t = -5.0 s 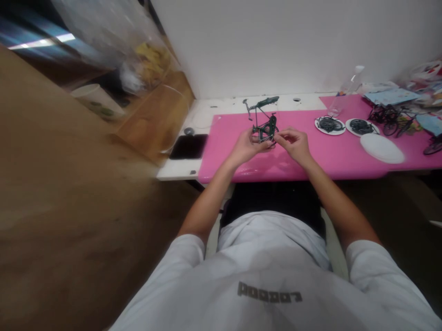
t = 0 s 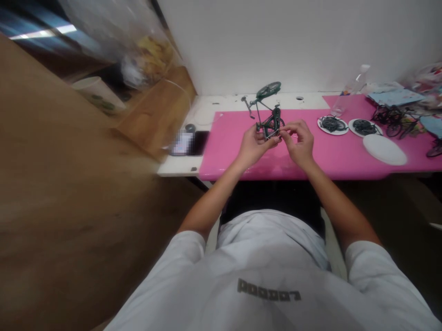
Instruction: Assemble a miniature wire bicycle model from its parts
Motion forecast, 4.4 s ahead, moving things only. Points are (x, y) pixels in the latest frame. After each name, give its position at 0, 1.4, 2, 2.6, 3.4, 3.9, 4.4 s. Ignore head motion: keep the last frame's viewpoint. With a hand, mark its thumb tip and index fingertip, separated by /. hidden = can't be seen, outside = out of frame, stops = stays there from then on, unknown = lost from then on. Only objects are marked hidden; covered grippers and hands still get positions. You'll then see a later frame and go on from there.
left hand: (283, 138)/(273, 126) (280, 143)/(272, 130) (281, 145)/(274, 132) (281, 135)/(271, 128) (281, 136)/(269, 128) (273, 134)/(263, 128) (273, 132)/(263, 126)
right hand: (279, 131)/(279, 132) (277, 134)/(280, 137) (277, 136)/(279, 136) (276, 132)/(278, 134) (275, 135)/(276, 136) (298, 132)/(297, 131) (300, 136)/(299, 136)

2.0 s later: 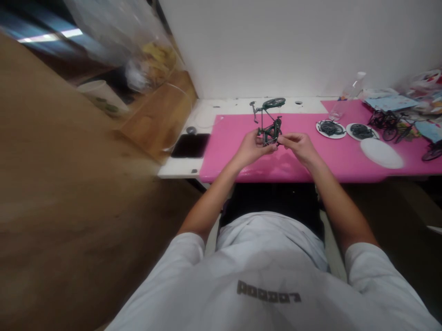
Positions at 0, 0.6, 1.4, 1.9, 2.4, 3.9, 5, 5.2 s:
dark green miniature bicycle: (269, 123) (267, 120) (269, 117) (262, 119) (260, 118) (258, 114) (263, 119) (264, 119)
small black screwdriver: hidden hidden hidden hidden (299, 138) (277, 136) stops
left hand: (280, 147)/(273, 135) (281, 139)/(270, 131) (280, 139)/(268, 132) (272, 137)/(263, 131) (272, 135)/(263, 129) (270, 132)/(261, 126) (270, 139)/(264, 131) (269, 140)/(264, 133)
right hand: (277, 139)/(278, 139) (276, 135)/(277, 137) (275, 138)/(275, 139) (297, 136)/(296, 134) (299, 139)/(298, 139) (277, 140)/(274, 138) (276, 139)/(278, 141) (277, 139)/(280, 143)

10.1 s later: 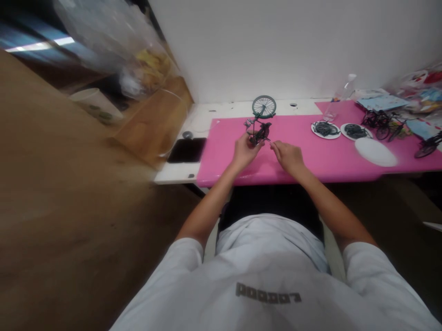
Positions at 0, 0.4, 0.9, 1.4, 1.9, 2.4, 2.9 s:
dark green miniature bicycle: (260, 123) (258, 124) (263, 130) (268, 135) (278, 129) (275, 127) (274, 126)
small black screwdriver: (271, 142) (272, 145) (288, 130) (286, 134) (294, 136) (298, 136) (304, 132)
left hand: (267, 142)/(259, 134) (267, 142)/(259, 135) (265, 152)/(260, 137) (266, 159)/(265, 141) (266, 144)/(263, 135) (266, 138)/(263, 133) (259, 134)/(255, 128)
right hand: (270, 143)/(271, 149) (270, 139)/(268, 152) (285, 127)/(281, 136) (272, 138)/(275, 139) (277, 132)/(278, 133) (297, 116)/(290, 130) (283, 127)/(290, 129)

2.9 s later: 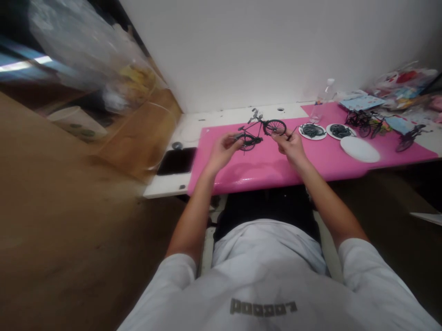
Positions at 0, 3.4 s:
dark green miniature bicycle: (260, 131) (376, 122)
small black screwdriver: (290, 135) (283, 147)
left hand: (246, 141)/(242, 134) (296, 148)/(294, 133)
right hand: (269, 132)/(276, 133) (386, 118)/(405, 134)

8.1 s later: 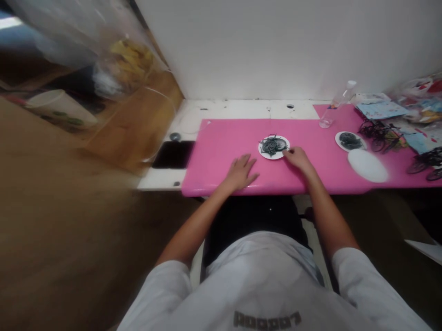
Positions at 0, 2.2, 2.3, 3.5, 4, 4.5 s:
white paper plate: (274, 147) hidden hidden (370, 168) stops
pile of dark bicycle parts: (274, 145) (261, 151) stops

